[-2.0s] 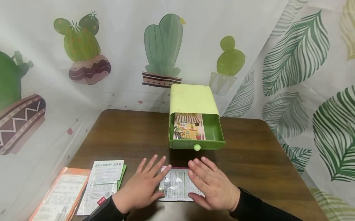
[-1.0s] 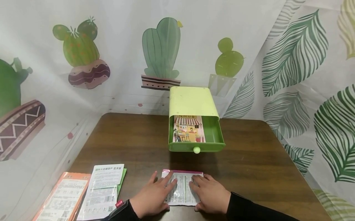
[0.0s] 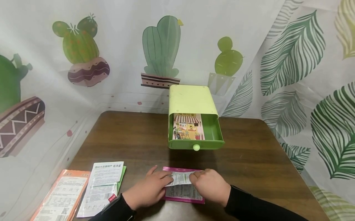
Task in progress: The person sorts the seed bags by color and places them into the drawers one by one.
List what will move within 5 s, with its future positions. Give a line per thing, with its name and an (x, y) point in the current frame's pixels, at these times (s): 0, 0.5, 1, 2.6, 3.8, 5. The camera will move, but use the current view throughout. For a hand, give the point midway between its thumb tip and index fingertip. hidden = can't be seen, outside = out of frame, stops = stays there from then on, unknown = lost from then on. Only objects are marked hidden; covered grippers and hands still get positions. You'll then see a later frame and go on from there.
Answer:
seed packet with yellow and white flowers: (180, 179) (175, 176) (172, 179) hidden (187, 127) (189, 127)
left hand: (167, 185) (159, 173) (153, 160) unknown

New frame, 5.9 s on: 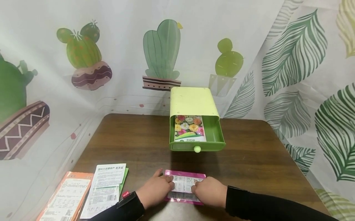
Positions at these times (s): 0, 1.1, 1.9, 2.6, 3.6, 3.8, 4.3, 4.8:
pink aster seed packet: (184, 184) (178, 180) (180, 162) (182, 160) (201, 130) (204, 125) (186, 124) (183, 126)
left hand: (167, 189) (160, 172) (158, 155) (164, 152) (151, 125) (145, 123) (141, 123) (145, 127)
right hand: (196, 194) (194, 175) (194, 157) (195, 147) (226, 132) (221, 128) (195, 129) (189, 137)

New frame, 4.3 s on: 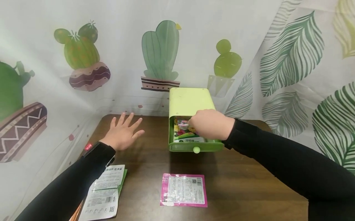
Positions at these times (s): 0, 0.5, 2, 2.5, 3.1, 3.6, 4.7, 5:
pink aster seed packet: (185, 125) (181, 126) (188, 133) stops
pink aster seed packet: (184, 190) (184, 190) (184, 190) (184, 190) (183, 188) (178, 190) (182, 171) (184, 179)
left hand: (140, 124) (143, 128) (172, 186) (173, 193) (173, 195) (163, 194) (166, 174) (163, 167)
right hand: (194, 130) (188, 138) (185, 179) (190, 196) (191, 197) (192, 197) (191, 167) (190, 164)

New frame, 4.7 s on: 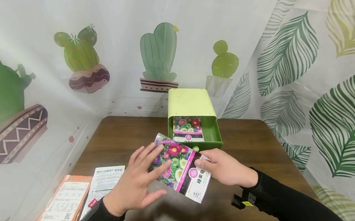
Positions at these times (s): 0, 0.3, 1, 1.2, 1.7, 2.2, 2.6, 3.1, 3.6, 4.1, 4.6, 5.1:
pink aster seed packet: (180, 168) (182, 174) (183, 163) (190, 162) (198, 123) (184, 127) (182, 127) (182, 128) (183, 129) (189, 128) stops
left hand: (165, 172) (162, 165) (164, 157) (158, 150) (140, 135) unknown
right hand: (190, 166) (189, 162) (207, 161) (219, 152) (218, 120) (192, 131) (189, 137) (187, 139) (188, 137) (194, 135) (191, 154) (191, 151)

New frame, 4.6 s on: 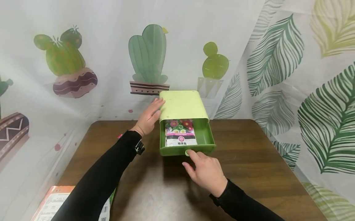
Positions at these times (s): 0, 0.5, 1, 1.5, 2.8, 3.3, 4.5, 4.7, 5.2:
green drawer with round knob: (187, 139) (188, 140) (188, 140) (187, 139) (187, 134) (187, 133) (184, 125) stops
right hand: (183, 158) (183, 155) (185, 154) (186, 155) (186, 146) (186, 143) (183, 128) stops

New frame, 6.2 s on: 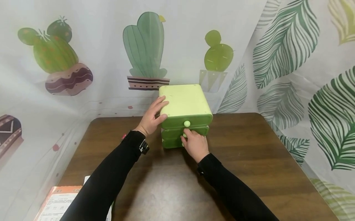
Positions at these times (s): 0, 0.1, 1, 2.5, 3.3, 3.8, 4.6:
green drawer with round knob: (184, 133) (183, 133) (184, 135) (186, 143) (188, 145) stops
left hand: (165, 107) (165, 107) (165, 108) (164, 108) (164, 108) (164, 108) (155, 116)
right hand: (181, 136) (182, 136) (184, 139) (188, 156) (188, 161) (187, 163) (189, 168)

